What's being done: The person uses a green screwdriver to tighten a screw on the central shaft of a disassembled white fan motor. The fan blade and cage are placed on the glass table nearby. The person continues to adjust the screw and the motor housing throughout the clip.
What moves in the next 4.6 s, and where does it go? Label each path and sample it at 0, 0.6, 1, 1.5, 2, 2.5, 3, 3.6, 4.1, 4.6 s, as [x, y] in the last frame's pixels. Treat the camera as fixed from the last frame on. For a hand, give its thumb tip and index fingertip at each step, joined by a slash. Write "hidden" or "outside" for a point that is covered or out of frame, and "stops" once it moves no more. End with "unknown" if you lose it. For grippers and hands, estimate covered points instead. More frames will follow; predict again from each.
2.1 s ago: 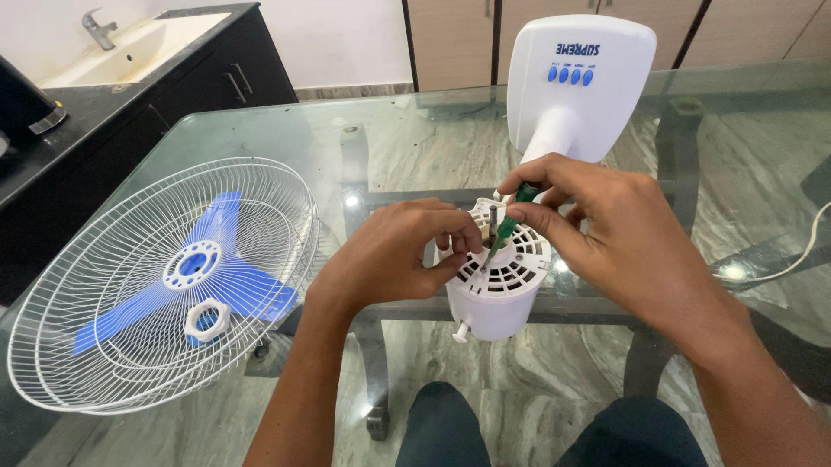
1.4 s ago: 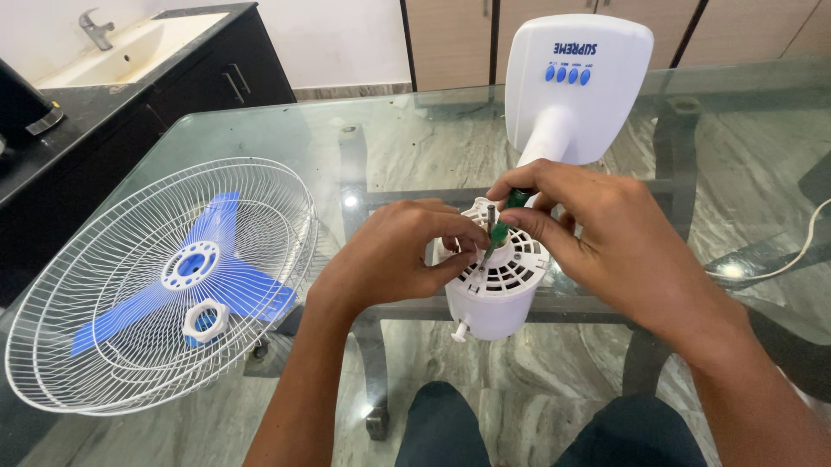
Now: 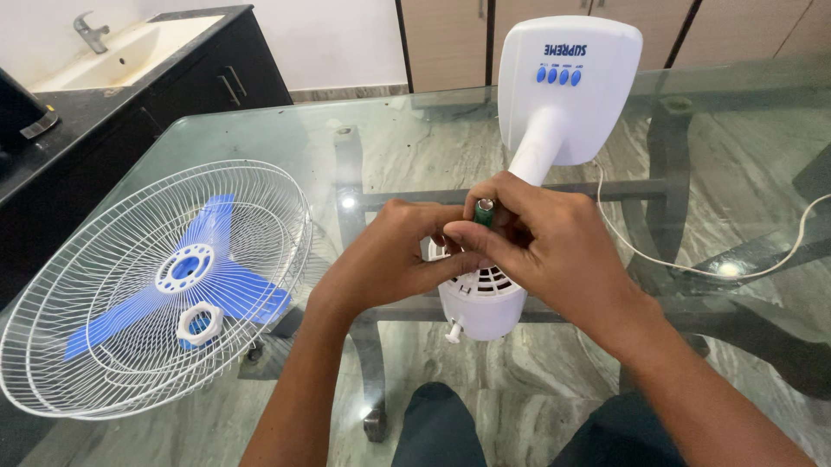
green screwdriver: [483, 221] [484, 231] [491, 217] [481, 222] [485, 218] [479, 237] [491, 213] [475, 222] [482, 222] [479, 212]
left hand: [482, 264]/[481, 244] [478, 251]/[499, 228] [495, 244]/[484, 223] [483, 246]/[489, 224] [488, 241]/[479, 227] [478, 250]/[499, 224] [494, 245]/[485, 227] [489, 239]/[476, 226] [480, 237]/[502, 207] [488, 243]/[473, 223]
right hand: [451, 236]/[472, 212] [482, 217]/[474, 193] [465, 221]/[486, 192] [491, 216]/[477, 188] [467, 224]/[493, 192] [481, 237]/[475, 203] [468, 222]/[498, 206] [476, 218]/[467, 179] [476, 213]/[496, 198] [465, 220]/[488, 201]

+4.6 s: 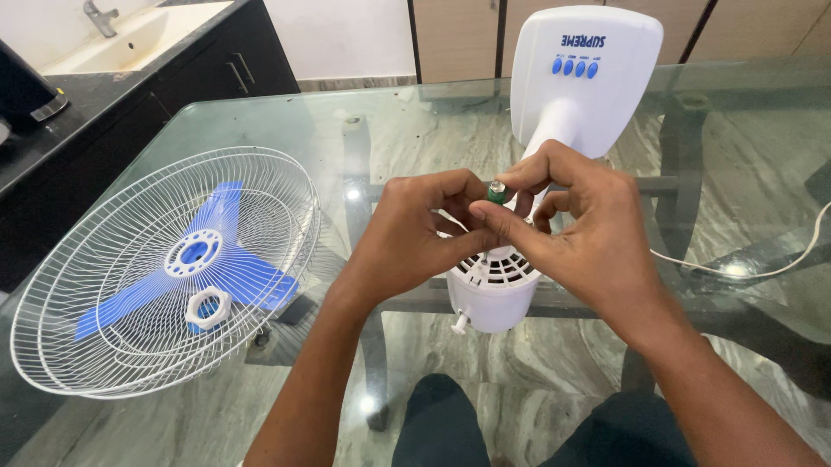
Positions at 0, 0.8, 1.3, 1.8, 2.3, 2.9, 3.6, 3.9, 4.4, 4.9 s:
left hand: [502, 236]/[487, 216] [490, 243]/[497, 225] [497, 246]/[486, 207] [502, 239]/[486, 217] [501, 244]/[503, 223] [509, 245]/[488, 224] [495, 241]/[487, 237] [488, 240]/[492, 225] [498, 242]/[503, 221] [496, 242]/[500, 234]
right hand: [480, 212]/[504, 194] [481, 217]/[487, 190] [479, 225]/[495, 201] [503, 224]/[481, 188] [492, 224]/[498, 194] [490, 219]/[493, 186] [501, 211]/[490, 159] [503, 212]/[479, 185] [509, 213]/[488, 182] [504, 213]/[491, 179]

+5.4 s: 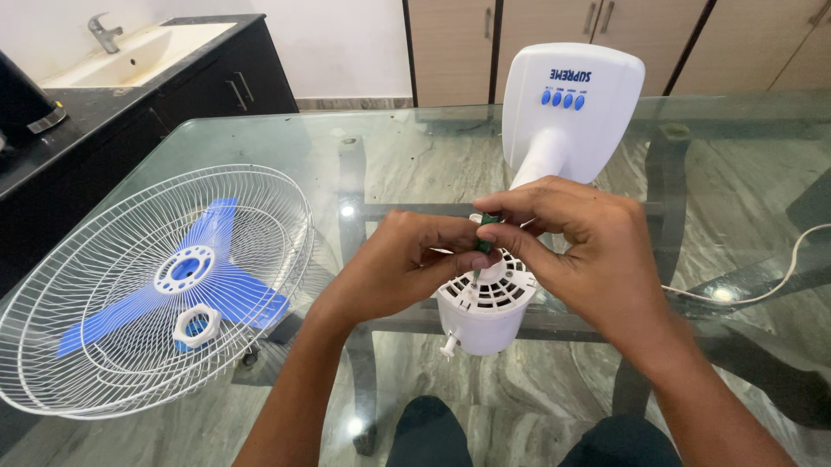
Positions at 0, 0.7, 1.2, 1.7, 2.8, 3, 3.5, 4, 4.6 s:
green screwdriver: [484, 243] [480, 237] [480, 249] [480, 231] [495, 226] [497, 220] [495, 236] [515, 231] [525, 234]
left hand: [481, 262]/[495, 248] [488, 257]/[497, 244] [491, 269]/[500, 240] [496, 260]/[476, 252] [490, 254]/[501, 232] [494, 253]/[504, 234] [487, 263]/[493, 251] [377, 242]/[378, 233] [373, 256]/[379, 249]
right hand: [490, 235]/[483, 203] [474, 235]/[483, 202] [485, 236]/[475, 210] [470, 244]/[486, 222] [480, 230]/[488, 206] [485, 222]/[495, 202] [487, 236]/[501, 212] [496, 235]/[507, 202] [508, 222]/[524, 192]

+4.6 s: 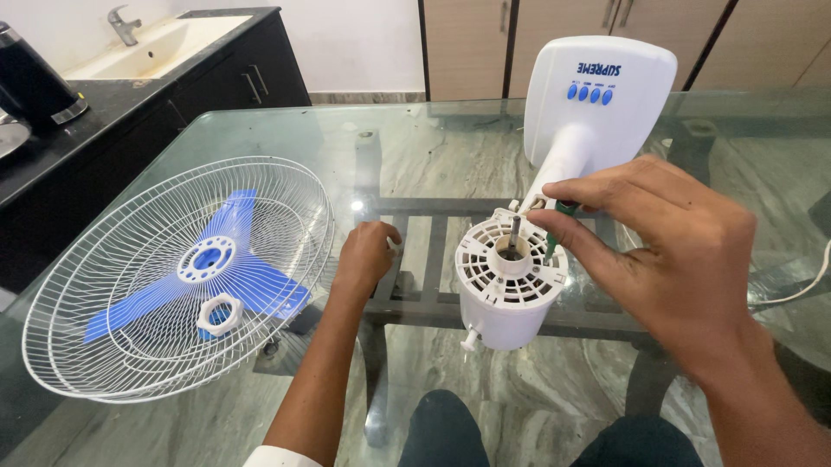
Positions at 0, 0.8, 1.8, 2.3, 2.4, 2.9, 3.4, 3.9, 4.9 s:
green screwdriver: [556, 231] [569, 228] [578, 221] [584, 217] [585, 217] [595, 212] [603, 212] stops
left hand: [389, 251]/[395, 244] [398, 268]/[401, 260] [486, 242]/[496, 220] [479, 255]/[506, 206] [482, 254]/[510, 202] [470, 250]/[523, 185] [475, 260]/[516, 208] [475, 257]/[526, 199] [453, 247]/[504, 185]
right hand: [538, 218]/[556, 188] [559, 209]/[579, 179] [567, 204]/[590, 171] [572, 198]/[596, 166] [570, 198]/[594, 166] [582, 186]/[612, 155] stops

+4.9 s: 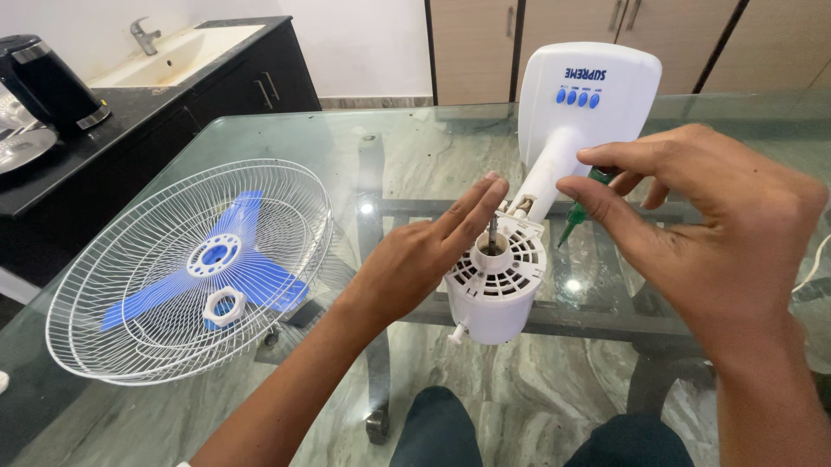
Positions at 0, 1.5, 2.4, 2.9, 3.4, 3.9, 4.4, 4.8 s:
green screwdriver: [582, 206] [586, 208] [577, 206] [511, 177] [479, 198] [477, 205] [480, 202] [476, 209]
left hand: [449, 244]/[495, 182] [461, 242]/[465, 239] [458, 245]/[457, 240] [458, 248]/[465, 236] [463, 251]/[471, 243] [468, 250]/[472, 242] [466, 250]/[472, 241] [463, 245]/[473, 234]
right hand: [567, 179]/[595, 151] [577, 173]/[601, 146] [567, 181]/[587, 155] [511, 151]/[517, 132] [471, 174]/[472, 154] [471, 183]/[471, 161] [473, 181]/[474, 159] [468, 193]/[471, 170]

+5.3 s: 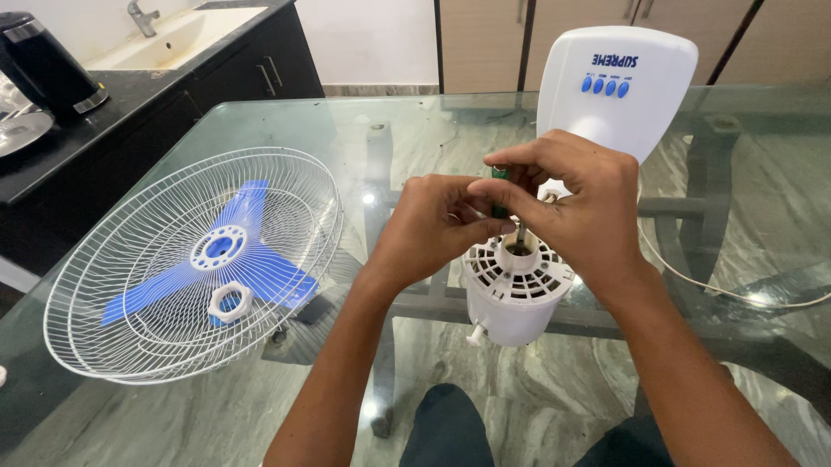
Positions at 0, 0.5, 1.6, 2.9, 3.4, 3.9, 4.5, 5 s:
left hand: [506, 230]/[505, 209] [503, 227]/[500, 207] [503, 226]/[513, 205] [482, 246]/[488, 236] [481, 245]/[487, 237] [497, 226]/[502, 210] stops
right hand: [478, 187]/[492, 161] [478, 185]/[495, 159] [484, 197]/[488, 166] [484, 193]/[496, 164] [475, 193]/[477, 161] [484, 179]/[483, 152] [472, 191]/[497, 177] [475, 198]/[490, 160]

